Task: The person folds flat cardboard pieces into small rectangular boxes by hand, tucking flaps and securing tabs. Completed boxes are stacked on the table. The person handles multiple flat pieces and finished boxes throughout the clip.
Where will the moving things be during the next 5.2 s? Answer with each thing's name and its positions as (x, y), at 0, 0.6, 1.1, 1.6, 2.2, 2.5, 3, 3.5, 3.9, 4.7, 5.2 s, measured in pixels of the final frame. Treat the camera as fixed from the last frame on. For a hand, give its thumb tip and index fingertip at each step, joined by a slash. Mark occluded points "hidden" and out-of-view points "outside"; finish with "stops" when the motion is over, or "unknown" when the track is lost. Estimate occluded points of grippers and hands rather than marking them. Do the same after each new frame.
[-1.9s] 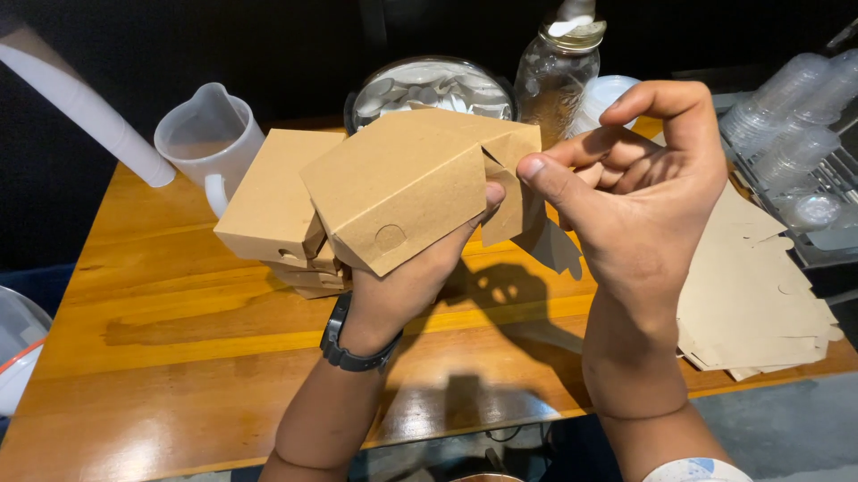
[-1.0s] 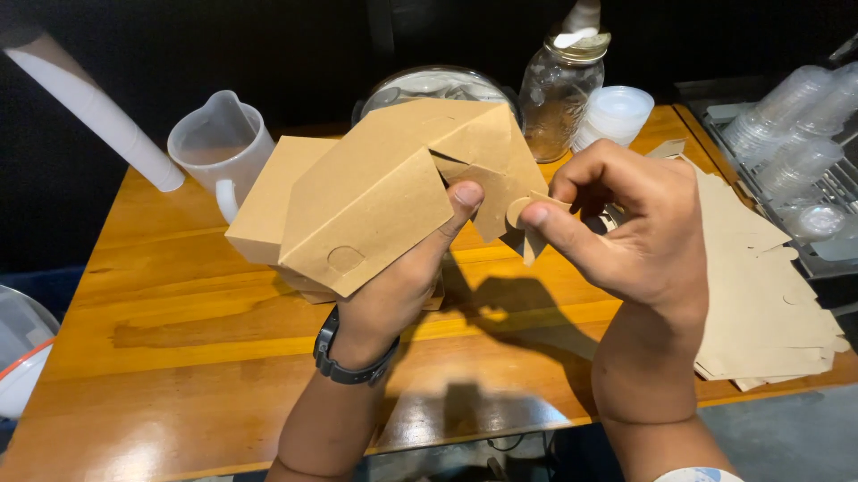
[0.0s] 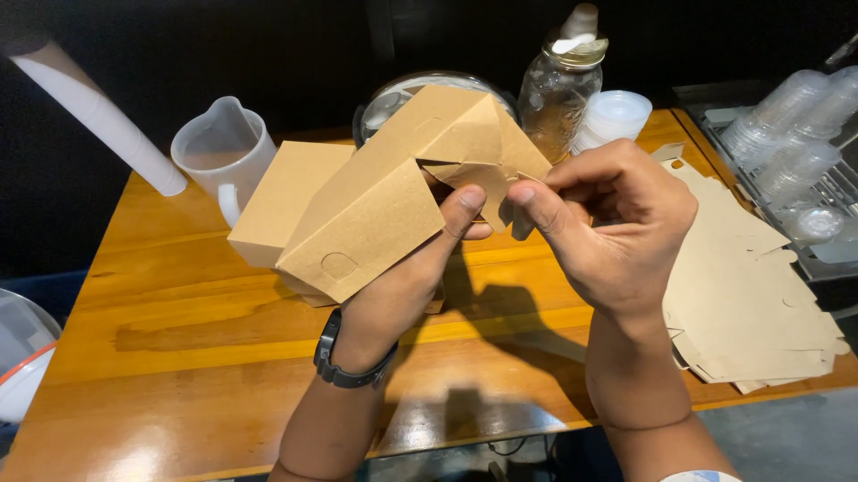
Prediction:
brown cardboard clamshell box: (413, 177) (401, 182) (409, 182) (447, 203) (459, 140) (428, 146) (435, 121) (405, 126) (406, 122) (487, 181) (483, 180)
left hand: (479, 192)/(479, 166) (469, 188)/(471, 160) (476, 196)/(478, 173) (450, 245)/(489, 203) (493, 209)/(485, 174) (436, 208)/(435, 150) (481, 215)/(477, 194) (501, 220)/(495, 134) (455, 204)/(503, 158) (508, 216)/(494, 192) (504, 215)/(488, 204)
right hand: (515, 183)/(548, 192) (523, 180)/(542, 181) (521, 192)/(545, 187) (545, 313)/(563, 103) (618, 165)/(599, 80) (544, 217)/(537, 167) (473, 234)/(516, 155) (477, 213)/(505, 180) (651, 149)/(521, 164) (581, 188)/(566, 184) (558, 167)/(566, 175)

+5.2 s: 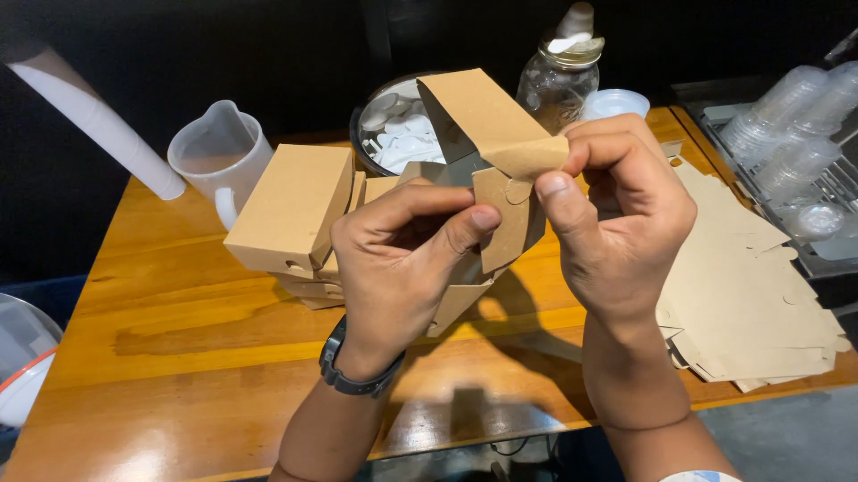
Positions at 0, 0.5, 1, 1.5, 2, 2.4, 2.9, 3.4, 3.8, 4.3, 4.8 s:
brown cardboard clamshell box: (476, 181) (474, 180) (470, 171) (452, 172) (437, 192) (442, 198) (452, 192) (451, 172) (447, 145) (439, 138) (431, 159)
left hand: (497, 215)/(481, 205) (491, 214)/(476, 198) (484, 202)/(470, 196) (450, 199)/(425, 193) (392, 184)/(371, 181) (393, 183)/(366, 173) (454, 211)/(400, 167) (473, 214)/(429, 175) (475, 204)/(453, 181) (478, 206)/(464, 188) (463, 196)/(450, 170)
right hand: (551, 167)/(559, 174) (543, 164)/(561, 177) (526, 180)/(542, 189) (453, 275)/(533, 175) (486, 257)/(483, 215) (560, 301)/(495, 227) (521, 211)/(538, 225) (512, 202)/(533, 222) (502, 201)/(555, 170) (494, 200)/(537, 193) (509, 191)/(532, 184)

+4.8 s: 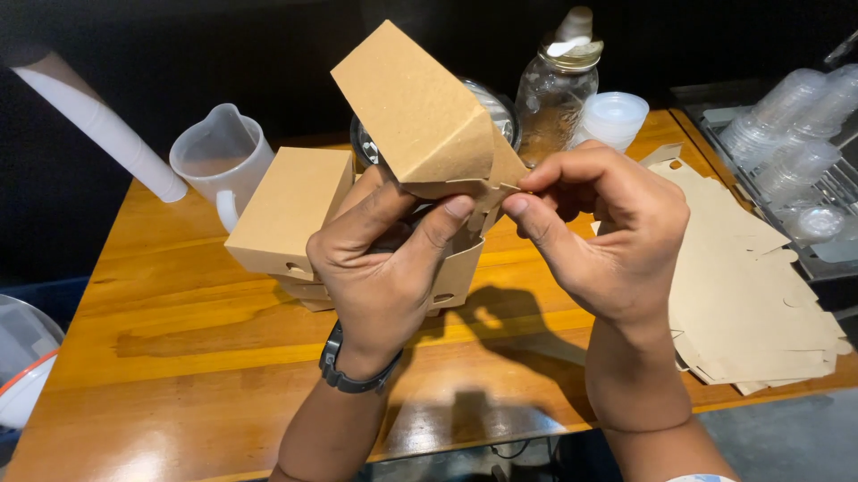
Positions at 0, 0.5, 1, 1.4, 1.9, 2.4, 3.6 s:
brown cardboard clamshell box: (432, 161) (443, 160) (485, 176) (534, 162) (529, 147) (536, 153) (544, 142)
left hand: (464, 198)/(450, 171) (476, 204)/(463, 178) (491, 276)/(536, 278) (243, 203)/(183, 140) (398, 189)/(379, 87) (442, 184)/(381, 99) (501, 271)/(469, 124)
right hand: (509, 192)/(532, 185) (511, 191)/(530, 187) (603, 170)/(536, 88) (764, 156)/(707, 88) (636, 189)/(671, 104) (650, 203)/(675, 97) (569, 203)/(621, 76)

